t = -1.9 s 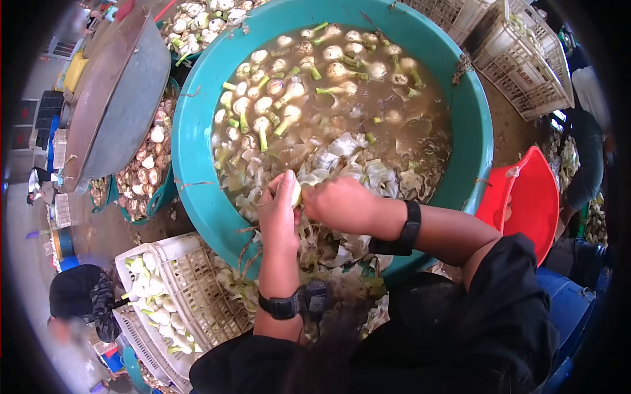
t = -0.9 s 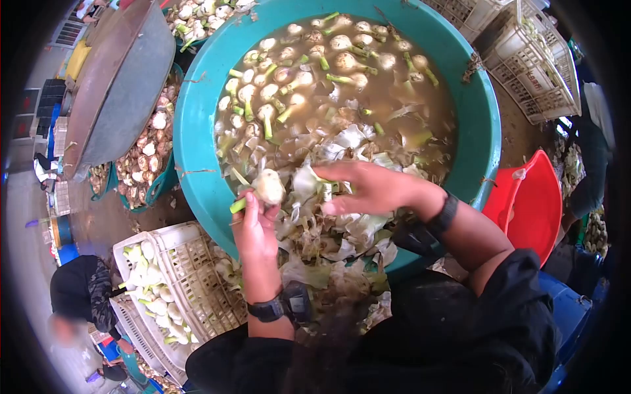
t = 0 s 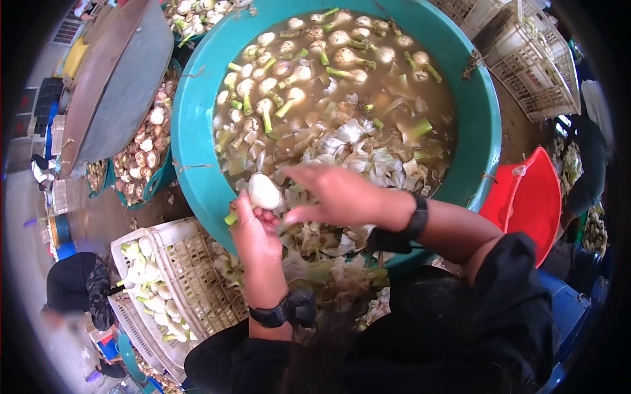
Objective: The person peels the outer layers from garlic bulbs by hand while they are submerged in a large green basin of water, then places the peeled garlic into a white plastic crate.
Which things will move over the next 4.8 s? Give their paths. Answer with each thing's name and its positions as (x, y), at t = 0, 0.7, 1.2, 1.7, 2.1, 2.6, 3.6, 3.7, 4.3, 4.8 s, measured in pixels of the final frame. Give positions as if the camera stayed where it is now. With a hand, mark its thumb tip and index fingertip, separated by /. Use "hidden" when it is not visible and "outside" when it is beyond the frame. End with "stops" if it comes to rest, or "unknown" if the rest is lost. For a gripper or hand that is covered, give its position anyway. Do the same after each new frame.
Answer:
garlic bulb with green stem: hidden (379, 91) (286, 187) (292, 190) (303, 189) (263, 189) hidden hidden hidden hidden
garlic bulb with green stem: hidden hidden hidden hidden hidden hidden (374, 95) (329, 135) (294, 183) (291, 183)
left hand: (240, 187)/(248, 191) (150, 304)/(160, 296) (269, 169)/(291, 176) (278, 174)/(290, 162) (307, 203)/(310, 167) (252, 192)/(263, 186) (338, 171)/(314, 154) (303, 156)/(298, 144) (278, 166)/(294, 158) (284, 181)/(285, 171)
right hand: (299, 199)/(301, 187) (373, 103)/(370, 95) (314, 183)/(314, 178) (306, 178)/(307, 190) (306, 168)/(305, 179) (376, 112)/(357, 117) (371, 86)/(380, 72) (331, 109)/(338, 80) (310, 174)/(309, 183) (306, 162)/(299, 172)

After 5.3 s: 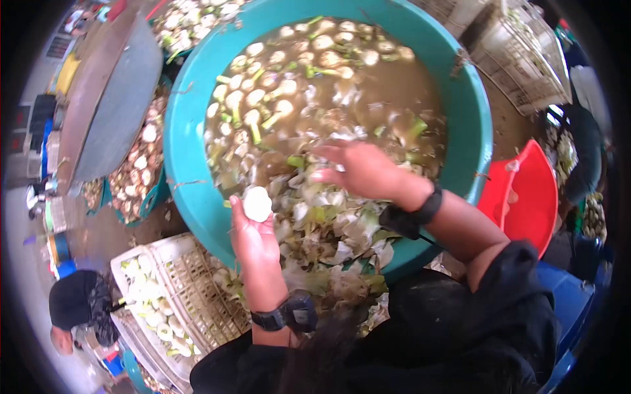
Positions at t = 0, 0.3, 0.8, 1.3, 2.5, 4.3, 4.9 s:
garlic bulb with green stem: (257, 204) (450, 156) hidden hidden hidden hidden hidden
garlic bulb with green stem: (405, 53) (405, 53) (397, 58) (278, 175) (278, 182) (290, 159) (156, 303)
left hand: (234, 196)/(251, 191) (332, 175)/(317, 163) (333, 143)/(307, 129) (284, 163)/(282, 160) (271, 187)/(269, 174) (272, 155)/(282, 145) (159, 287)/(158, 296)
right hand: (323, 164)/(317, 146) (394, 83)/(353, 112) (386, 67)/(389, 68) (316, 183)/(312, 179) (309, 167)/(298, 169) (387, 131)/(380, 145) (331, 86)/(330, 81)

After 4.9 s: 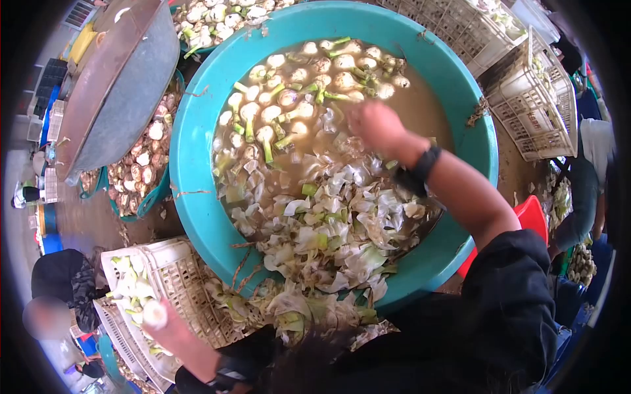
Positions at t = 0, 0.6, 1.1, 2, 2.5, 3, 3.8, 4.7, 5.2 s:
garlic bulb with green stem: (355, 97) (284, 191) (267, 223) (230, 226) (157, 322) hidden hidden hidden hidden
garlic bulb with green stem: (344, 82) (344, 82) (344, 82) (344, 82) (356, 92) (289, 201) (285, 205) hidden hidden
garlic bulb with green stem: (299, 129) (299, 129) (299, 129) (299, 129) (299, 129) (299, 129) (299, 129) (289, 141) (266, 227)
left hand: (156, 298)/(153, 304) (258, 189)/(271, 188) (267, 217)/(264, 211) (212, 235)/(222, 227) (145, 316)/(149, 307) (267, 182)/(284, 186) (286, 224)/(280, 205) (199, 253)/(202, 247) (254, 211)/(261, 209)
right hand: (353, 122)/(352, 115) (279, 195)/(263, 180) (286, 230)/(291, 226) (315, 236)/(311, 230) (346, 102)/(348, 88) (310, 208)/(318, 206) (296, 193)/(289, 201) (283, 147)/(285, 134) (293, 232)/(296, 227)

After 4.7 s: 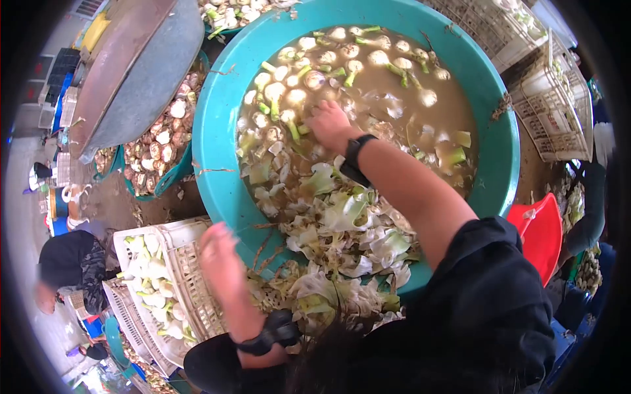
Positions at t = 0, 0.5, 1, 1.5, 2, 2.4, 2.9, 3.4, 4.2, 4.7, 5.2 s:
garlic bulb with green stem: (317, 122) (296, 204) (295, 211) (314, 216) (289, 205) (277, 203) (167, 303) hidden hidden hidden hidden
garlic bulb with green stem: hidden (327, 116) (327, 116) (327, 116) (327, 116) (327, 116) (327, 116) (282, 192) (311, 203) (260, 217) hidden
garlic bulb with green stem: (427, 98) (427, 98) (427, 98) (427, 98) (427, 98) (427, 98) (427, 98) (427, 98) (427, 98) (427, 98) (411, 108)
left hand: (223, 230)/(226, 225) (283, 188)/(290, 188) (305, 213)/(294, 188) (292, 208)/(285, 194) (308, 206)/(289, 178) (263, 201)/(265, 188) (161, 303)/(160, 279) (267, 165)/(289, 170) (308, 208)/(304, 186) (249, 216)/(264, 205) (210, 225)/(225, 219)
right hand: (311, 128)/(314, 115) (322, 212)/(325, 207) (310, 181)/(315, 196) (320, 212)/(317, 200) (304, 189)/(307, 191) (310, 202)/(301, 206) (332, 164)/(342, 151) (305, 191)/(311, 189) (311, 185)/(312, 199) (412, 126)/(379, 114) (405, 103)/(413, 95)

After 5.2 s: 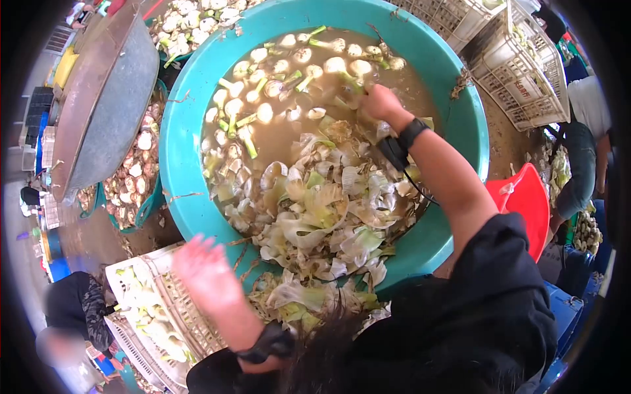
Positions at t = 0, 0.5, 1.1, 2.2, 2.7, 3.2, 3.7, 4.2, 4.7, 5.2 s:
garlic bulb with green stem: (366, 102) (270, 221) (278, 219) (270, 207) (274, 216) (235, 214) (223, 226) (248, 228) (213, 250) hidden
garlic bulb with green stem: (335, 66) (335, 66) (335, 66) (335, 66) (335, 66) (335, 66) (335, 66) (335, 66) (335, 66) (350, 95)
left hand: (178, 250)/(192, 242) (263, 197)/(262, 195) (281, 221)/(272, 192) (244, 192)/(270, 185) (269, 203)/(269, 187) (220, 219)/(225, 213) (201, 227)/(214, 221) (243, 213)/(255, 211) (209, 240)/(220, 235) (152, 310)/(163, 303)
right hand: (357, 99)/(366, 89) (296, 219)/(302, 211) (283, 184)/(280, 196) (291, 188)/(281, 186) (284, 199)/(292, 207) (318, 230)/(306, 223) (289, 220)/(287, 218) (280, 228)/(276, 234) (243, 261)/(243, 237) (342, 91)/(351, 78)

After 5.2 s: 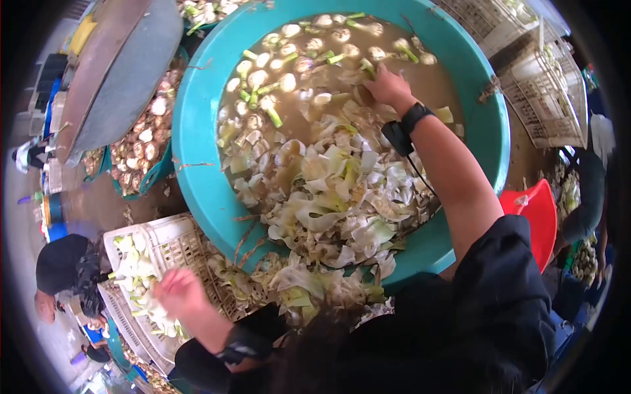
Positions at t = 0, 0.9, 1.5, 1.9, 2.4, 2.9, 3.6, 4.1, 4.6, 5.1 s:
garlic bulb with green stem: (379, 83) (249, 206) (268, 220) (258, 201) (228, 206) (245, 206) (135, 301) hidden hidden hidden
garlic bulb with green stem: hidden (263, 103) (263, 103) (263, 103) (263, 103) (263, 103) (261, 105) (240, 187) (245, 198) (248, 192)
left hand: (147, 282)/(160, 275) (245, 189)/(259, 181) (259, 190)/(274, 182) (269, 198)/(259, 180) (214, 206)/(226, 202) (246, 203)/(254, 198) (145, 299)/(150, 291) (234, 168)/(247, 176) (240, 180)/(256, 177) (257, 195)/(255, 185)
right hand: (371, 78)/(381, 66) (289, 203)/(296, 204) (289, 198)/(290, 197) (295, 159)/(280, 167) (325, 151)/(313, 139) (301, 149)/(290, 149) (264, 119)/(274, 120) (270, 198)/(273, 194) (263, 197)/(264, 191) (268, 179)/(267, 188)

